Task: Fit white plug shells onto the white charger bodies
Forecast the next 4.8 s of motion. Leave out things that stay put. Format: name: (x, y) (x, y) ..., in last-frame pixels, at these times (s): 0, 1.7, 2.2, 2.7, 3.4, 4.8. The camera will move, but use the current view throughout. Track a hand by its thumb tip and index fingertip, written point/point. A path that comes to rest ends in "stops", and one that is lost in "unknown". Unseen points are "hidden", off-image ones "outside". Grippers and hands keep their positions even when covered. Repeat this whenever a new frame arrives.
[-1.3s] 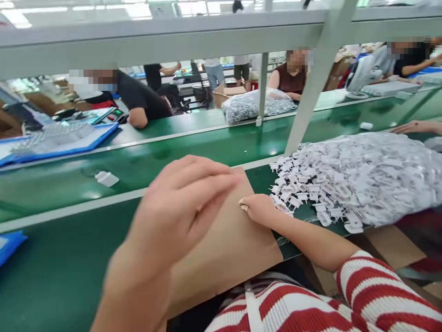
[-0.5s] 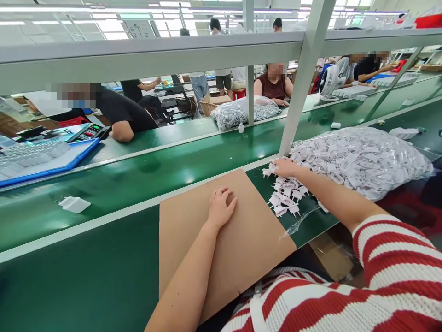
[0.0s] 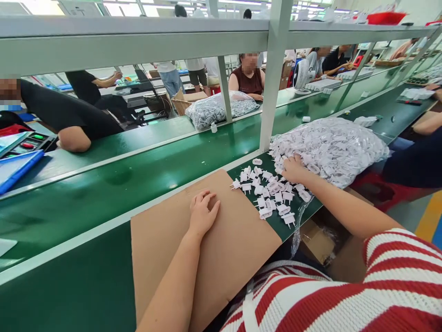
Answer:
clear plastic strip: (298, 231) hidden hidden (338, 217) (347, 224) hidden

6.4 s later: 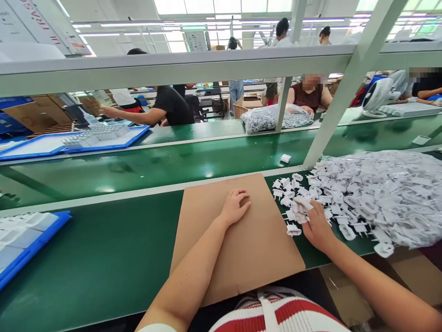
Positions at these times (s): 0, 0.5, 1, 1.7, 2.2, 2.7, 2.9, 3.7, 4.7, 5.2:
white charger body: (285, 159) (285, 159) (285, 159) (270, 156) (251, 195) (246, 206) (245, 207) (248, 208) (244, 213) (244, 212)
white two-pin plug shell: (302, 212) (251, 209) (245, 221) (250, 210) (261, 193) (251, 204) (249, 205) (252, 205) (249, 211) (250, 202)
left hand: (249, 202)/(250, 197) (242, 191)/(242, 194) (246, 176)/(244, 171) (263, 161)/(261, 161) (255, 203)/(251, 196) (259, 212)/(256, 209) (259, 212)/(256, 209) (260, 212)/(256, 210) (242, 204)/(252, 209) (240, 205)/(251, 211)
right hand: (301, 215)/(296, 204) (245, 211)/(244, 208) (242, 224)/(240, 218) (247, 212)/(244, 206) (262, 192)/(260, 189) (259, 205)/(251, 200) (258, 206)/(251, 202) (265, 206)/(261, 211) (253, 219)/(251, 206) (255, 214)/(255, 204)

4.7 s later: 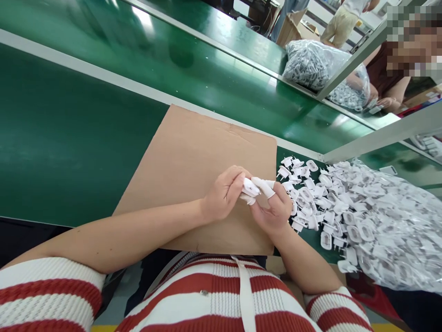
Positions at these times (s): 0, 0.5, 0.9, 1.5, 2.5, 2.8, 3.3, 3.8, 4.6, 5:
white charger body: (248, 193) (248, 189) (256, 187) (297, 184) (286, 115) (256, 97) hidden hidden hidden hidden
white two-pin plug shell: (251, 187) (258, 176) (259, 173) (306, 177) (305, 110) (263, 94) hidden hidden hidden hidden
left hand: (245, 173)/(252, 182) (242, 173)/(250, 185) (245, 174)/(243, 191) (253, 182)/(257, 177) (240, 114)/(232, 110) (228, 101)/(220, 95) (248, 139)/(244, 120) (253, 161)/(252, 145) stops
right hand: (247, 194)/(253, 180) (254, 191)/(258, 179) (259, 185)/(255, 178) (252, 189)/(252, 177) (229, 199)/(226, 189) (223, 198)/(227, 195) (219, 198)/(224, 194) (229, 198)/(229, 191) (230, 200)/(232, 198) (229, 200)/(231, 196)

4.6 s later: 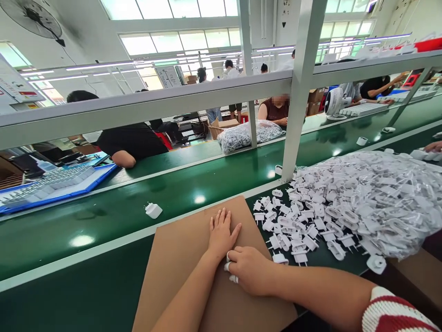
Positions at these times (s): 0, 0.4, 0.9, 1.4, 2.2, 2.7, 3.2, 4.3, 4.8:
white charger body: (279, 170) (279, 170) (279, 170) (279, 170) (279, 170) (240, 182) (227, 236) (232, 249) (233, 249)
white two-pin plug shell: hidden hidden hidden hidden (253, 213) (250, 210) (243, 220) (229, 247) (227, 248)
left hand: (237, 224)/(230, 212) (237, 225)/(230, 212) (238, 225)/(230, 213) (238, 225)/(231, 212) (236, 214)/(229, 205) (245, 184)/(240, 181) (234, 245)/(231, 227) (237, 253)/(238, 249) (237, 253)/(238, 250)
right hand: (231, 280)/(234, 276) (231, 279)/(232, 274) (234, 278)/(235, 275) (232, 279)/(233, 275) (261, 219)/(252, 216) (246, 207)/(248, 205) (240, 221)/(242, 216) (235, 245)/(226, 240) (233, 247)/(225, 241)

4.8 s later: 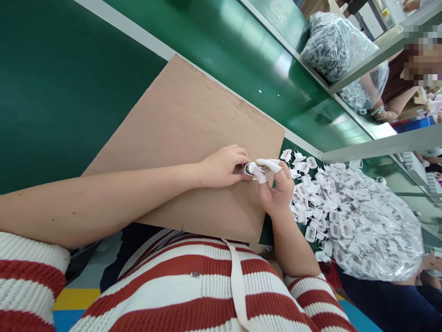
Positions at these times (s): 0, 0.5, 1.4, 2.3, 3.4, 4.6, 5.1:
white charger body: (247, 170) (246, 170) (278, 183) (273, 171) (240, 67) outside outside
white two-pin plug shell: (253, 168) (251, 168) (268, 167) (259, 164) (238, 60) outside outside
left hand: (252, 177)/(250, 174) (252, 177)/(249, 174) (261, 175)/(272, 162) (255, 173)/(262, 161) (243, 77)/(235, 65) unknown
right hand: (259, 172)/(258, 162) (259, 172)/(251, 168) (261, 179)/(276, 162) (259, 176)/(275, 153) (272, 170)/(274, 150) (245, 179)/(244, 172) (246, 180)/(245, 173)

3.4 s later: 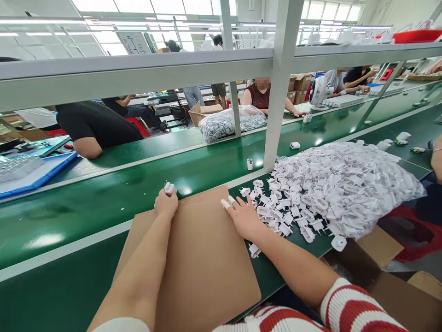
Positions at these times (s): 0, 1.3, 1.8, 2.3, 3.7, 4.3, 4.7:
white charger body: (169, 190) outside stops
white two-pin plug shell: (168, 186) outside stops
white charger body: (250, 164) (250, 164) (250, 164) (250, 164) (224, 233) stops
white two-pin plug shell: hidden (214, 245) (214, 246) (217, 245) (213, 225) (208, 236) (214, 236)
right hand: (236, 219)/(225, 206) (220, 248)/(215, 244) (220, 248)/(216, 244) (222, 245)/(217, 242) (216, 228)/(212, 217) (218, 233)/(204, 230) (220, 234)/(212, 238)

